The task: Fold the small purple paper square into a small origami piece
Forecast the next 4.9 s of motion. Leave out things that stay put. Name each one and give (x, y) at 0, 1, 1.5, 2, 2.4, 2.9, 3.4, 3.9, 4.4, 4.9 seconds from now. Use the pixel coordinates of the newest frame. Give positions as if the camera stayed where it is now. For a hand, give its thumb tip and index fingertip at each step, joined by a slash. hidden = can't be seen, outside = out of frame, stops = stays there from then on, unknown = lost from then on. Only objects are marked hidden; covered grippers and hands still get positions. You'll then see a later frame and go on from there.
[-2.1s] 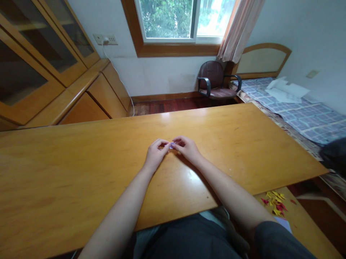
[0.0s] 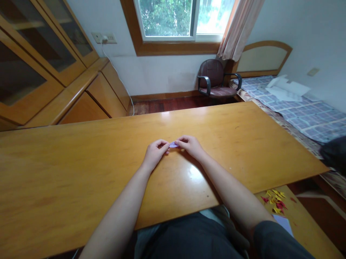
left hand: (170, 144)/(169, 146) (170, 143)/(168, 139) (170, 144)/(169, 142) (169, 143)/(169, 142) (171, 145)/(171, 140) (171, 145)/(170, 138) (171, 146)/(172, 139) (172, 146)/(170, 144) (170, 144)/(167, 139) (170, 144)/(170, 144)
right hand: (175, 142)/(176, 144) (176, 141)/(177, 143) (173, 144)/(174, 146) (171, 146)/(173, 146) (172, 143)/(173, 147) (172, 142)/(174, 144) (173, 143)/(174, 145) (175, 141)/(175, 137) (173, 143)/(175, 144) (174, 142)/(175, 143)

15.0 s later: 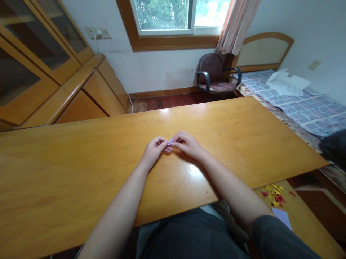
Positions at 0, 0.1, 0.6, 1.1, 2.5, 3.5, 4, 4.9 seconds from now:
left hand: (169, 141)/(168, 143) (170, 142)/(169, 145) (172, 144)/(170, 148) (172, 145)/(169, 149) (173, 146)/(169, 151) (173, 147)/(169, 151) (172, 146)/(169, 149) (172, 143)/(169, 148)
right hand: (172, 144)/(173, 145) (172, 144)/(174, 145) (174, 144)/(175, 146) (174, 145)/(175, 146) (173, 146)/(175, 147) (173, 146)/(175, 146) (174, 143)/(174, 137) (173, 142)/(172, 136)

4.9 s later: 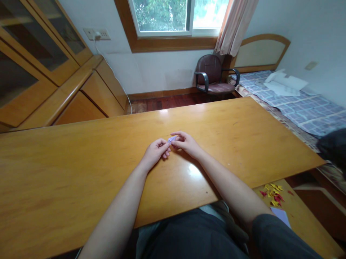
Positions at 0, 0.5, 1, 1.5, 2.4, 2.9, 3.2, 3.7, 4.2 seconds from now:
right hand: (172, 143)/(172, 136) (173, 142)/(172, 136) (171, 145)/(171, 137) (172, 143)/(171, 139) (170, 142)/(172, 145) stops

